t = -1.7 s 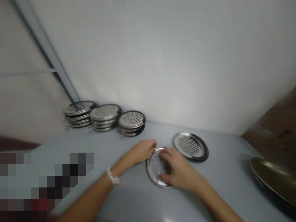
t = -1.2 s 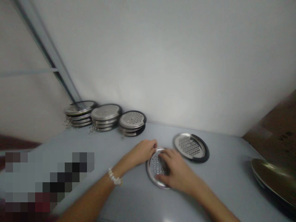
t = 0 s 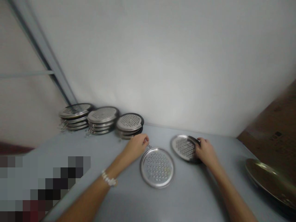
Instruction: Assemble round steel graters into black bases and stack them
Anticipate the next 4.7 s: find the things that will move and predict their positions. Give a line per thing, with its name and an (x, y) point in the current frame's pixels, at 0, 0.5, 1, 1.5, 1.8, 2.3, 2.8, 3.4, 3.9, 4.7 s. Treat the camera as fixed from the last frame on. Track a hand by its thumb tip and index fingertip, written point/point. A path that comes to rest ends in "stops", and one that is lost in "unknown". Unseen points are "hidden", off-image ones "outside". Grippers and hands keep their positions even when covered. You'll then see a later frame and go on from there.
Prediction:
round steel dish with perforated insert: (157, 167) (157, 167) (157, 167) (157, 167) (157, 167) (157, 187) (157, 187) (157, 188) (159, 187) (161, 176)
round steel grater lid: (186, 148) (181, 147) (176, 150) (167, 144) (157, 164) (156, 166) (157, 168) (158, 169) (159, 167) (161, 159)
round black base: (195, 154) (194, 155) (191, 156) (194, 150) (194, 150) (194, 151) (194, 151) (194, 151) (192, 150) (184, 154)
left hand: (147, 142)/(148, 143) (162, 153)/(167, 148) (163, 152)/(166, 153) (157, 137)/(157, 138) (154, 149)/(155, 152) (153, 148)/(152, 148) (156, 155)/(154, 151) (153, 146)/(154, 145) (158, 158)/(150, 149) (158, 142)/(156, 147)
right hand: (197, 144)/(196, 139) (193, 142)/(189, 138) (186, 142)/(182, 139) (200, 140)/(199, 137) (185, 141)/(183, 135) (162, 198)/(158, 151) (162, 203)/(160, 153) (161, 195)/(161, 153) (193, 147)/(195, 141) (191, 147)/(187, 142)

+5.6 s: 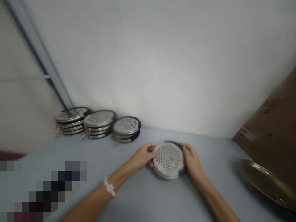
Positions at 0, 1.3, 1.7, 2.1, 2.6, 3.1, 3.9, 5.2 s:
round black base: (181, 157) (169, 151) (167, 155) (167, 155) (164, 149) stops
small metal clip with chain: hidden hidden (147, 150) (148, 150) (162, 159) (164, 157) (144, 149) (165, 155)
left hand: (160, 153)/(159, 149) (161, 154)/(159, 154) (143, 150)/(146, 148) (142, 150)/(145, 151) (159, 158)/(161, 157) (162, 158)/(163, 155) (138, 148)/(142, 149) (167, 155)/(165, 155)
right hand: (182, 145)/(178, 145) (174, 150)/(177, 142) (173, 155)/(170, 144) (177, 151)/(179, 146) (167, 162)/(165, 157) (169, 158)/(165, 160) (170, 157)/(167, 157) (165, 155)/(164, 158)

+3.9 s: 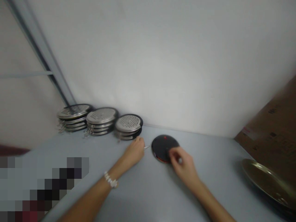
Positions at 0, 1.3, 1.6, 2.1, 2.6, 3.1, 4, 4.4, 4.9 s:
small metal clip with chain: (146, 147) (167, 153) (167, 151) (169, 153) (169, 151) (170, 148) (168, 149) (169, 148) (168, 151)
left hand: (140, 145)/(143, 147) (169, 153)/(167, 153) (171, 157)/(169, 157) (169, 156)/(166, 156) (169, 153)/(169, 155) (170, 153)/(169, 159) (169, 149)/(167, 156) (170, 154)/(169, 157) (167, 154)/(169, 155)

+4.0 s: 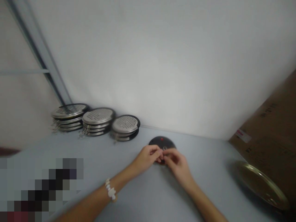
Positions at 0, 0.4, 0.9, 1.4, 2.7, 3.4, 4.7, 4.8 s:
small metal clip with chain: (164, 150) (166, 150) (164, 153) (165, 155) (164, 154) (162, 157) stops
left hand: (165, 151)/(163, 158) (166, 155)/(166, 159) (163, 156)/(165, 157) (162, 157)/(164, 160) (159, 160)/(161, 162) (159, 159)/(159, 161) (162, 160)/(162, 163) (162, 159)/(161, 162)
right hand: (164, 155)/(163, 154) (164, 155)/(163, 155) (165, 155)/(163, 159) (167, 158)/(164, 161) (169, 157)/(164, 158) (166, 161)/(161, 161) stops

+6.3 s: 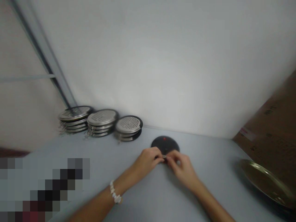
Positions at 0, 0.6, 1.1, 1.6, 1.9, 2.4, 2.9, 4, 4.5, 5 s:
round black base: (165, 149) (165, 149) (165, 149) (165, 149) (165, 149) (165, 149) (165, 149) (165, 149) (164, 145) (164, 133)
left hand: (164, 160)/(163, 162) (166, 156)/(166, 157) (167, 159)/(167, 158) (165, 157)/(164, 157) (167, 158)/(167, 157) (165, 158)/(168, 160) (164, 158)/(167, 161) (166, 156)/(170, 159) (168, 163)/(171, 151) (151, 137)/(148, 130)
right hand: (168, 156)/(167, 163) (167, 156)/(166, 160) (162, 162)/(161, 155) (166, 160)/(163, 161) (169, 157)/(167, 162) (171, 158)/(167, 161) (172, 159)/(169, 162) (174, 157)/(171, 161) (176, 154)/(171, 156) (171, 151)/(164, 145)

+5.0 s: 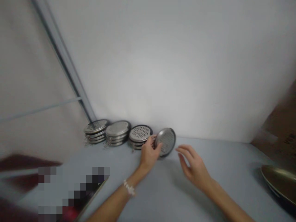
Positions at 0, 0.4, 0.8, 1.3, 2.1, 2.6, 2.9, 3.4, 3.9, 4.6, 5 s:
round steel grater lid: (165, 142) (141, 132) (141, 130) stops
round black base: (173, 139) (151, 136) (152, 131) stops
round gold metal dish: (282, 184) (282, 184) (282, 184) (233, 174) (189, 165) (159, 161) (159, 168) stops
flat perforated steel disc: hidden hidden hidden hidden hidden (185, 163) (189, 158) (190, 156) (197, 154) (193, 155) (195, 154)
round steel grater lid: hidden hidden hidden hidden hidden (178, 152) (183, 158) (185, 160) stops
round black base: hidden hidden hidden hidden (196, 185) (191, 180) (195, 174) stops
small metal clip with chain: hidden hidden hidden hidden hidden (167, 162) (169, 172) (170, 173) (170, 171) (169, 166) (169, 161)
left hand: (162, 144)/(159, 138) (134, 134)/(133, 136) (135, 136)/(127, 137) (137, 141)/(129, 139) (171, 155)/(171, 150) (154, 148)/(158, 148) (156, 151)/(159, 153) (158, 152)/(160, 151) (173, 178)/(176, 173) (171, 167)/(171, 169) (169, 162)/(171, 163)
right hand: (182, 157)/(174, 151) (184, 158)/(179, 155) (189, 153)/(184, 151) unknown

